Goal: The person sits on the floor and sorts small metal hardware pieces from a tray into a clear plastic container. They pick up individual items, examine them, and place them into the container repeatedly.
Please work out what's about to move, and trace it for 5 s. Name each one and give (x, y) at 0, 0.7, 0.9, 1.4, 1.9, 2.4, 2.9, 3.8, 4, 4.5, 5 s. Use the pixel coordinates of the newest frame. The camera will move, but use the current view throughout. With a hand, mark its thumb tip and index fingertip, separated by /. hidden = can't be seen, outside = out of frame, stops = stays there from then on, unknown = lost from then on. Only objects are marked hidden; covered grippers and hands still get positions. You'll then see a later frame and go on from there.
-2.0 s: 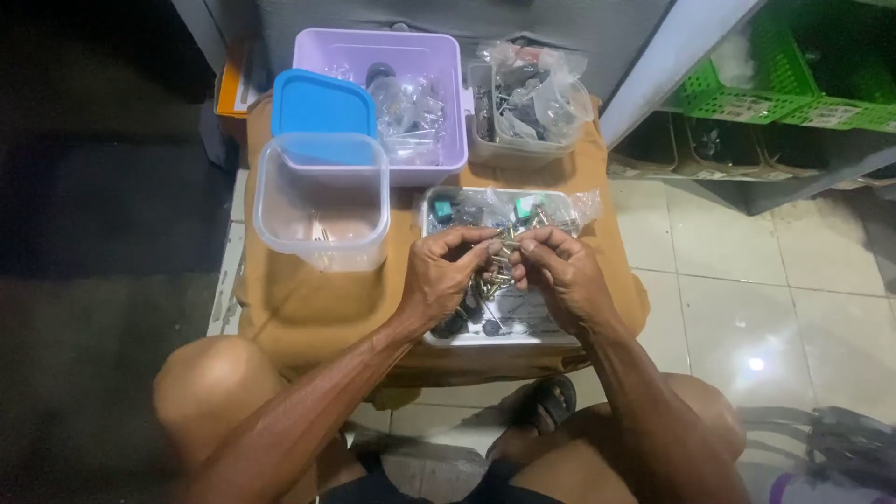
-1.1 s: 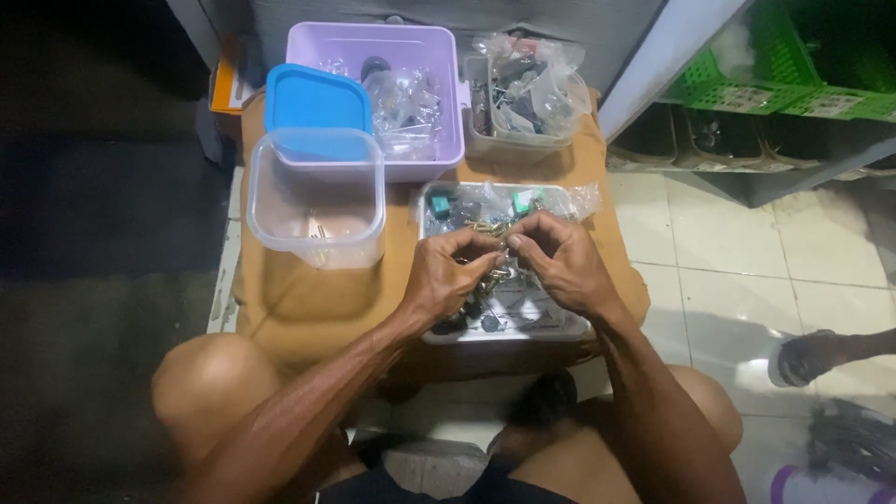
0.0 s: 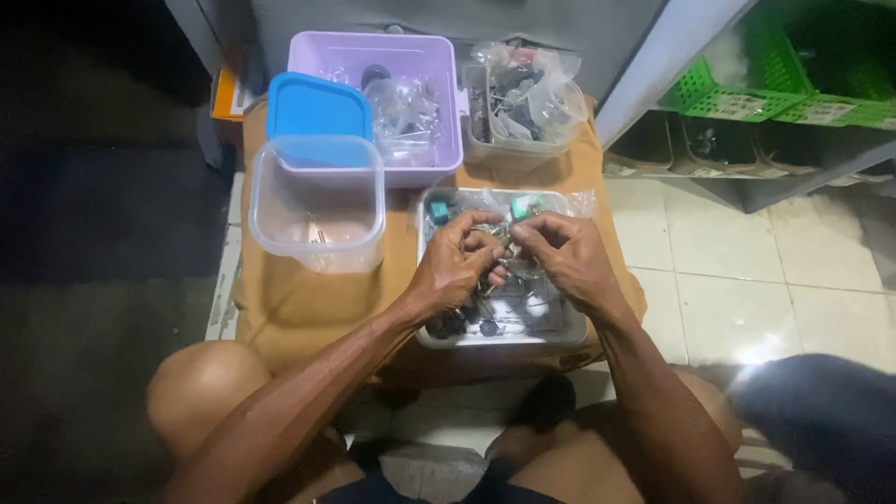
left hand: (500, 253)/(501, 221) (499, 261)/(500, 230) (496, 260)/(499, 230) (489, 259)/(493, 231) (488, 261)/(494, 232) (477, 233)/(479, 211) (481, 227)/(476, 221) (408, 146)/(410, 152) (337, 181)/(334, 183) (272, 155)/(287, 150) (278, 120)/(284, 118)
right hand: (516, 230)/(510, 230) (516, 237)/(507, 233) (515, 242)/(508, 241) (510, 241)/(503, 238) (510, 239)/(504, 232) (494, 243)/(494, 239) (494, 253)/(496, 255) (486, 202)/(490, 200) (384, 184)/(391, 172) (355, 215)/(347, 203) (333, 189)/(349, 205)

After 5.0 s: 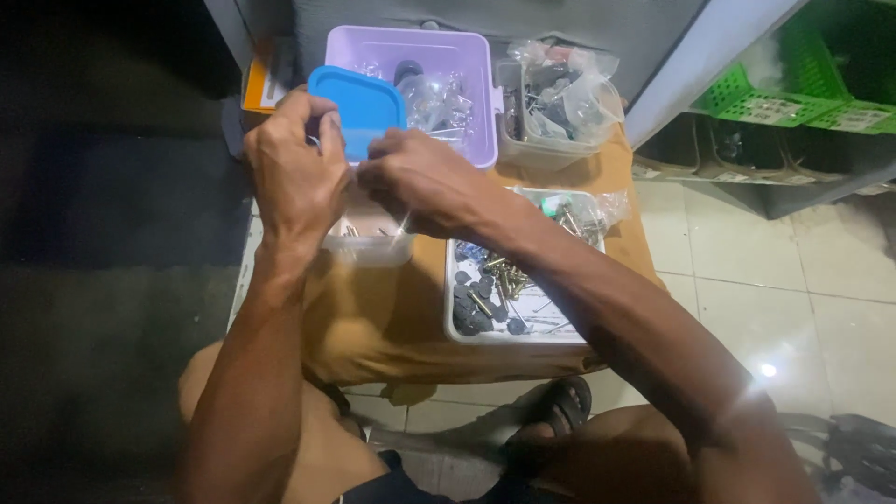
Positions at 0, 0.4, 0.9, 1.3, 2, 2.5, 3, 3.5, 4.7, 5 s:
brass-colored bolt: hidden hidden (510, 236) (523, 230) (526, 238) stops
left hand: (330, 114)/(335, 112) (509, 231)/(515, 230) (500, 242)/(506, 236) (514, 242)/(521, 233) (516, 248)/(526, 243) (515, 249)/(528, 246) (518, 252)/(529, 249) stops
right hand: (376, 185)/(392, 201) (512, 267)/(515, 263) (499, 243)/(503, 231) (536, 225)/(531, 217) (541, 232)/(530, 223) (541, 227)/(535, 218) (539, 227)/(535, 225) (540, 229)/(536, 229) stops

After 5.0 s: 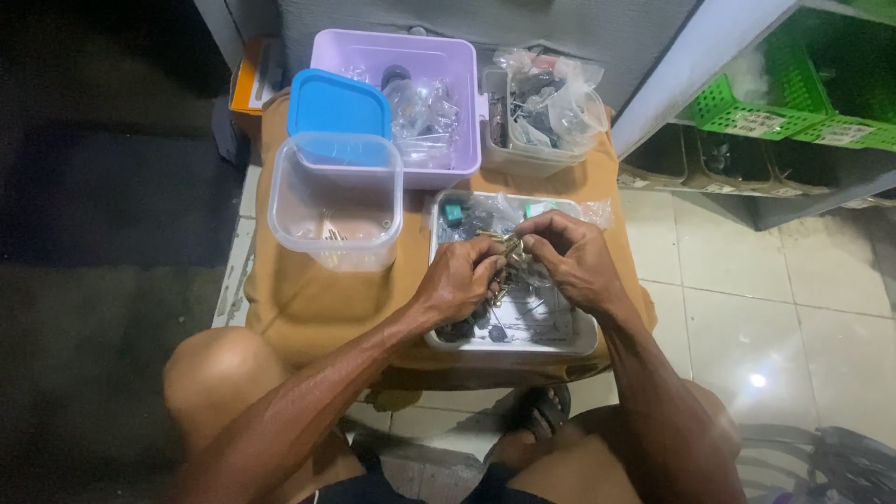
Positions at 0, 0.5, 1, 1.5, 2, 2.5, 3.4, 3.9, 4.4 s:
left hand: (499, 261)/(509, 260) (501, 257)/(511, 253) (500, 254)/(505, 250) (507, 254)/(505, 250) (501, 235)/(500, 238) (536, 334)/(529, 341) (479, 286)/(474, 294) (482, 285)/(485, 291) (480, 283)/(482, 270)
right hand: (524, 236)/(516, 230) (510, 242)/(506, 230) (532, 229)/(521, 227) (534, 219)/(529, 226) (513, 216)/(494, 221) (320, 162)/(331, 179) (329, 212)/(339, 214) (502, 268)/(485, 270) (509, 297)/(500, 286)

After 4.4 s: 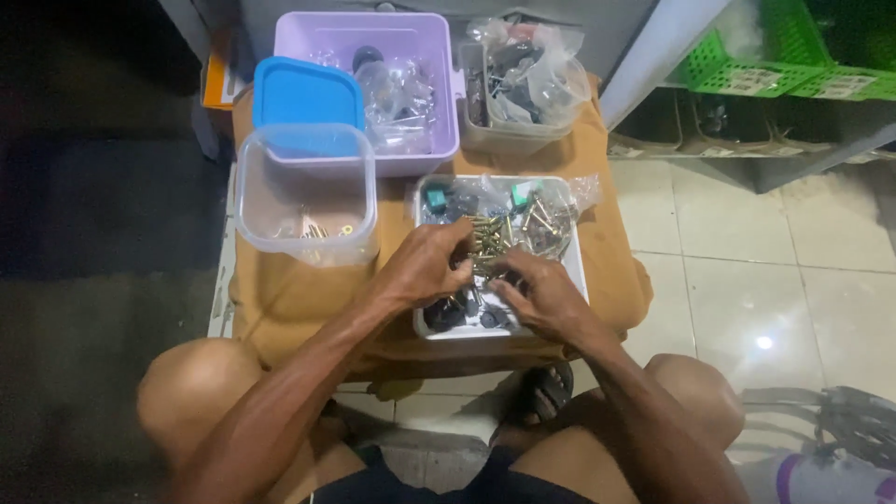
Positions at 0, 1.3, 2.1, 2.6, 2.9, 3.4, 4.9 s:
left hand: (466, 271)/(467, 258) (496, 256)/(501, 245) (487, 263)/(499, 257) stops
right hand: (496, 284)/(486, 274) (505, 245)/(504, 250) (510, 246)/(504, 241) (509, 248)/(505, 242) (513, 241)/(509, 235) (508, 246)/(505, 240) (511, 249)/(501, 243)

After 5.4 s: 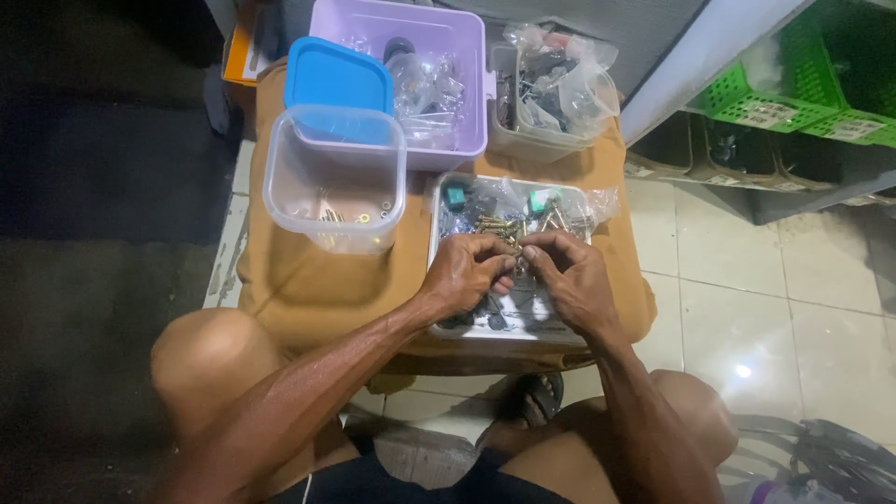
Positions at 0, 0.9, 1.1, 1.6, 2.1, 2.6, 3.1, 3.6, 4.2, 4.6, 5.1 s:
left hand: (510, 260)/(518, 256) (510, 260)/(516, 256) (505, 256)/(513, 255) (519, 247)/(516, 248) (515, 239)/(512, 235) (524, 257)/(509, 272) (500, 277)/(488, 285) (494, 284)/(488, 286) (496, 243)/(494, 250) (508, 263)/(503, 243) (504, 253)/(508, 255)
right hand: (527, 246)/(521, 240) (521, 251)/(524, 237) (551, 238)/(541, 231) (547, 231)/(542, 231) (542, 233)/(526, 230) (389, 136)/(395, 156) (324, 189)/(318, 195) (331, 180)/(318, 176) (535, 252)/(525, 239) (535, 249)/(535, 240) (540, 238)/(533, 236)

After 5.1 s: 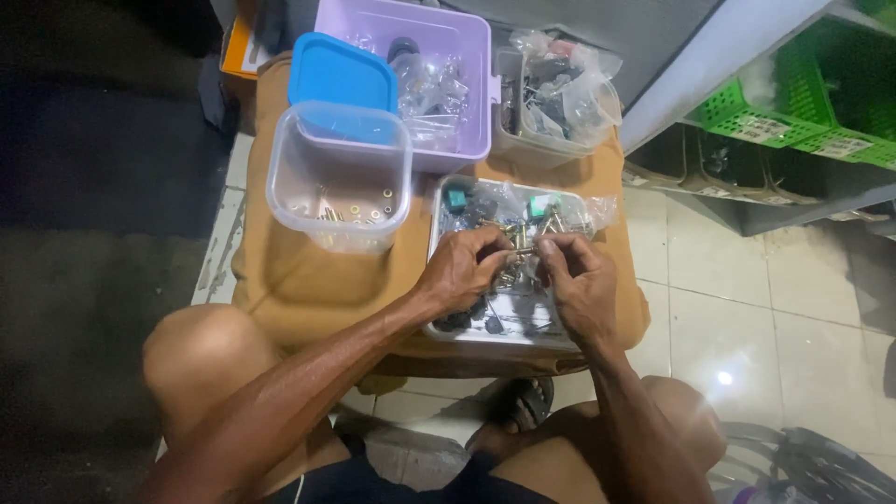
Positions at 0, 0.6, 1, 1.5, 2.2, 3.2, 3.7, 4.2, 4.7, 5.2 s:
left hand: (506, 257)/(511, 259) (510, 262)/(517, 255) (515, 269)/(520, 262) (513, 269)/(520, 265) (512, 267)/(520, 267) (510, 264)/(518, 264) (510, 267)/(518, 266) (520, 266)/(528, 277) (517, 268)/(522, 277) (513, 260)/(518, 265)
right hand: (544, 243)/(537, 241) (543, 250)/(540, 245) (547, 242)/(542, 239) (540, 247)/(532, 244) (538, 249)/(530, 243) (541, 246)/(533, 234) (538, 252)/(533, 239) (540, 250)/(533, 237) (529, 254)/(526, 241) (552, 244)/(541, 236)

